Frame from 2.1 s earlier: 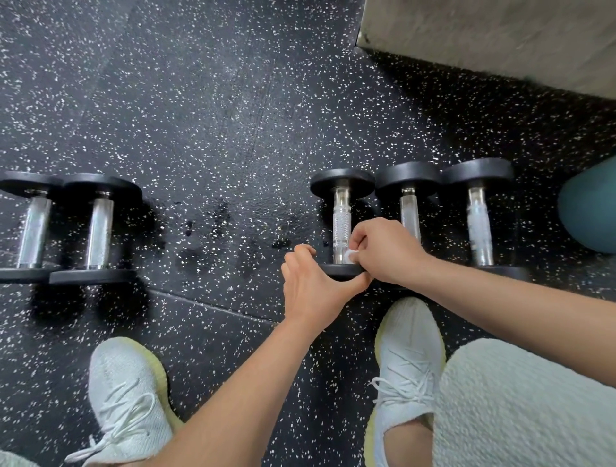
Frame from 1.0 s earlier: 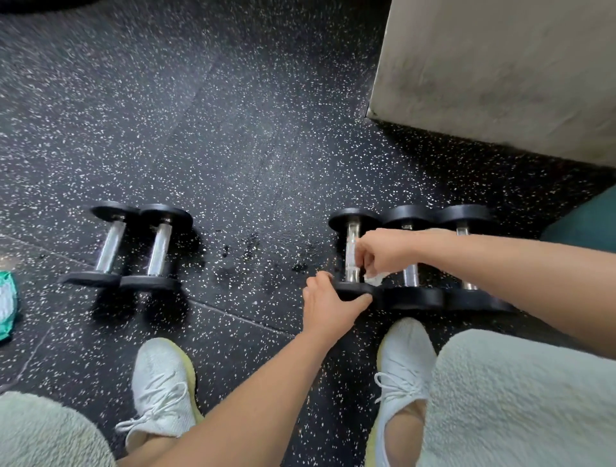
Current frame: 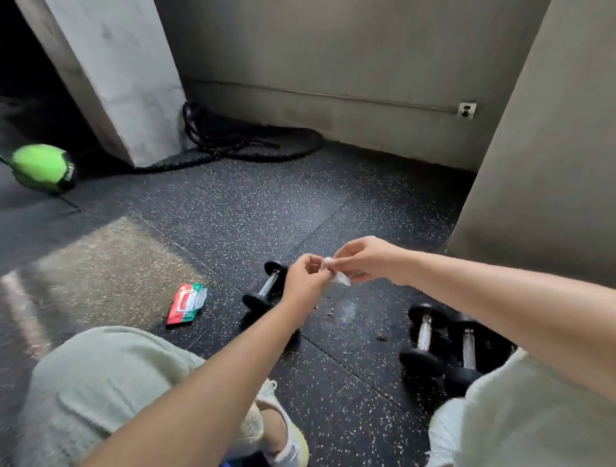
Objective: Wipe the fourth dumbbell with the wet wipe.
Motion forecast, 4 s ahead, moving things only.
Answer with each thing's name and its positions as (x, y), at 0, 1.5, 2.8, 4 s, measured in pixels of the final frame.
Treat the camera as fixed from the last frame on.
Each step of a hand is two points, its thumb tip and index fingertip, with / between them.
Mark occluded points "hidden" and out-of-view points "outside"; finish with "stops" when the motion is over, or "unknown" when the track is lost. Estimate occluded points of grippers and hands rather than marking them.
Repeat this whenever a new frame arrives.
white wet wipe: (336, 272) (313, 245) (313, 277) (299, 281)
left hand: (339, 269)/(329, 268) (308, 244)/(315, 251) (292, 294)/(287, 289) (303, 307)/(281, 299)
right hand: (325, 265)/(332, 264) (312, 241)/(319, 237) (320, 274)/(318, 275) (304, 284)/(303, 282)

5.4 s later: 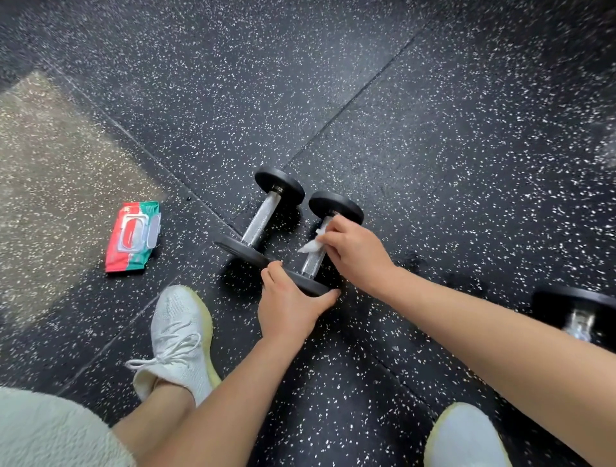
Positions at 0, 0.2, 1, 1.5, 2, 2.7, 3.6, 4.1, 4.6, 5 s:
white wet wipe: (313, 245) (316, 233) (313, 227) (306, 248) (300, 264) (321, 225) (323, 233) (318, 246) (320, 259) (321, 261)
black dumbbell with chrome handle: (317, 250) (318, 249) (317, 251) (317, 251) (321, 248) (323, 251) (326, 254) (328, 253) (335, 253) (338, 252)
left hand: (340, 289)/(279, 262) (340, 290)/(279, 261) (340, 290)/(280, 262) (341, 294)/(280, 262) (343, 298)/(283, 264) (344, 300)/(286, 265) (338, 289)/(290, 263) (344, 294)/(297, 266) (342, 290)/(302, 267) (349, 296)/(302, 268)
right hand: (328, 242)/(325, 243) (329, 239)/(327, 242) (323, 228)/(321, 229) (313, 254)/(308, 253) (312, 269)/(307, 269) (343, 239)/(336, 236) (338, 238)/(336, 242) (332, 251)/(329, 252) (334, 265)/(328, 262) (336, 269)/(331, 265)

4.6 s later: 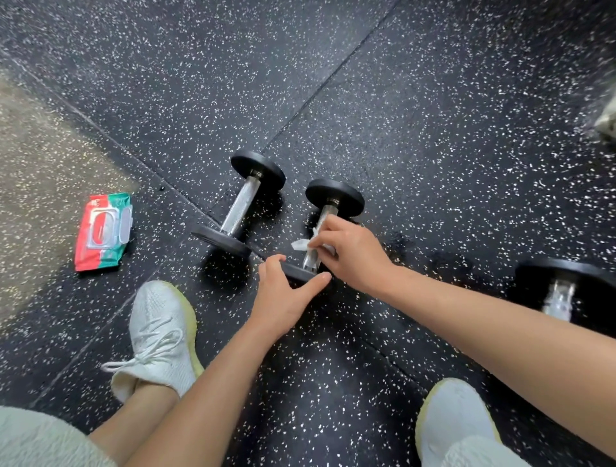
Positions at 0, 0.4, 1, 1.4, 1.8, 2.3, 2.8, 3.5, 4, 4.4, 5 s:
white wet wipe: (303, 245) (305, 247) (312, 243) (311, 250) (315, 249) (325, 233) (324, 237) (331, 233) (328, 241) (329, 243) (333, 251)
black dumbbell with chrome handle: (319, 238) (322, 237) (325, 240) (326, 240) (331, 241) (334, 244) (335, 242) (340, 244) (341, 244) (342, 245) (347, 248)
left hand: (327, 275)/(286, 254) (335, 281)/(286, 255) (338, 280)/(296, 257) (333, 278)/(295, 258) (338, 280)/(298, 260) (346, 283)/(297, 254) (349, 285)/(301, 255) (349, 280)/(303, 253) (354, 284)/(307, 253) (351, 283)/(312, 255) (359, 283)/(315, 256)
right hand: (318, 250)/(312, 247) (320, 254)/(315, 250) (325, 246)/(320, 243) (323, 251)/(318, 250) (328, 250)/(322, 250) (336, 236)/(330, 233) (334, 244)/(329, 241) (341, 236)/(336, 233) (339, 246)/(334, 244) (340, 249)/(335, 246) (348, 252)/(343, 250)

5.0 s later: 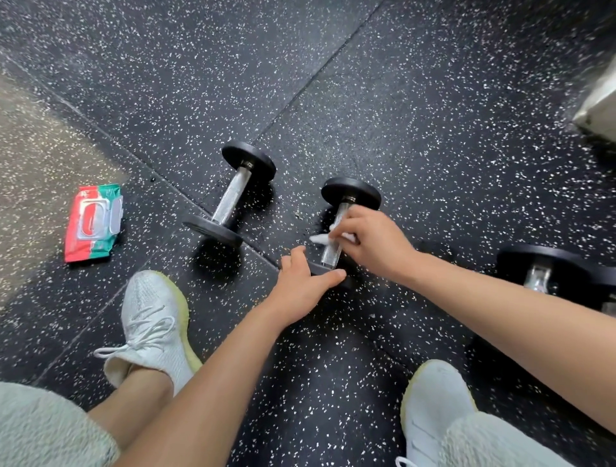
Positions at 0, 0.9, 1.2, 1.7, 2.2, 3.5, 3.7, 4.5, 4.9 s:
white wet wipe: (322, 239) (333, 219) (330, 236) (340, 218) (343, 221) (349, 240) (346, 256) (355, 262) (357, 267)
black dumbbell with chrome handle: (336, 237) (341, 237) (344, 237) (347, 239) (350, 240) (362, 242) (364, 244) (374, 245) (376, 246)
left hand: (347, 269)/(305, 245) (352, 274)/(305, 243) (356, 277)/(310, 242) (357, 275)/(316, 243) (363, 280)/(317, 245) (382, 287)/(322, 247) (383, 289)/(324, 245) (395, 293)/(338, 247) (390, 289)/(343, 247)
right hand: (337, 240)/(332, 238) (346, 221)/(340, 217) (344, 236)/(340, 235) (359, 220)/(356, 219) (358, 223)/(353, 219) (363, 243)/(357, 240) (362, 256)/(354, 254) (371, 265)/(365, 265) (368, 268)/(362, 268)

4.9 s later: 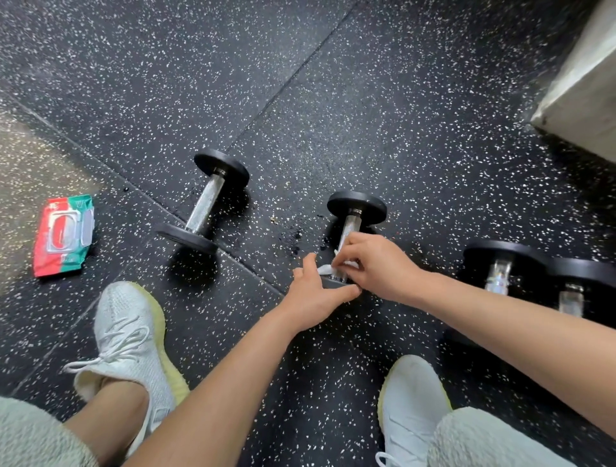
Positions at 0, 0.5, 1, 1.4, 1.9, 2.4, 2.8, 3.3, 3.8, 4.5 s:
white wet wipe: (328, 270) (333, 262) (340, 250) (344, 261) (351, 250) (358, 242) (360, 252) (365, 254) (365, 279) (372, 287)
black dumbbell with chrome handle: (346, 248) (350, 250) (354, 251) (361, 254) (363, 254) (370, 256) (375, 259) (381, 259) (382, 258) (388, 259)
left hand: (360, 290)/(316, 250) (370, 295)/(316, 250) (368, 289)/(320, 254) (383, 297)/(329, 254) (380, 293)/(333, 254) (391, 298)/(337, 256) (397, 297)/(344, 259) (407, 304)/(349, 260) (405, 306)/(346, 260) (416, 311)/(349, 262)
right hand: (338, 270)/(333, 270) (347, 263)/(341, 261) (351, 249)/(347, 247) (356, 260)/(351, 259) (361, 250)/(356, 249) (369, 243)/(364, 240) (372, 251)/(367, 251) (386, 259)/(383, 258) (380, 278)/(371, 279) (402, 294)/(385, 299)

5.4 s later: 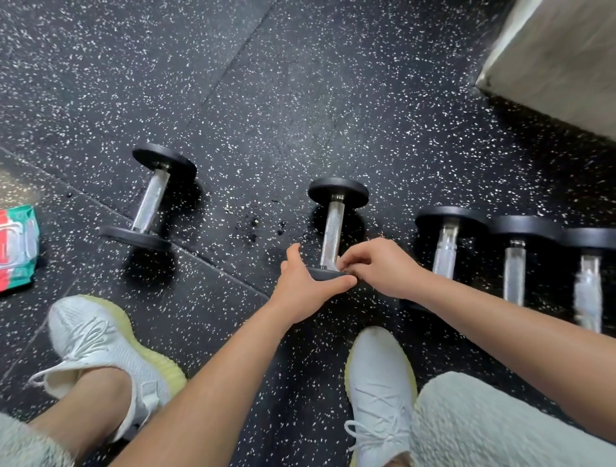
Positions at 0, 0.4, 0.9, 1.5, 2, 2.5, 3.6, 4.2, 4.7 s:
white wet wipe: (339, 263) (340, 263) (338, 264) (329, 266) (342, 255) (355, 244) (366, 206) (360, 200) (364, 208)
black dumbbell with chrome handle: (332, 234) (334, 234) (334, 234) (334, 234) (340, 235) (338, 234) (361, 239) stops
left hand: (355, 280)/(300, 241) (358, 282)/(302, 241) (359, 282)/(304, 242) (362, 284)/(304, 243) (370, 286)/(307, 243) (368, 278)/(309, 239) (367, 267)/(351, 256) (368, 262)/(358, 250) (370, 261)/(356, 252)
right hand: (351, 269)/(340, 272) (347, 267)/(339, 253) (333, 271)/(332, 264) (334, 275)/(334, 271) (317, 266)/(348, 250) (344, 238)/(360, 239) (366, 212)/(379, 217) (371, 207)/(371, 205) (365, 206)/(373, 213)

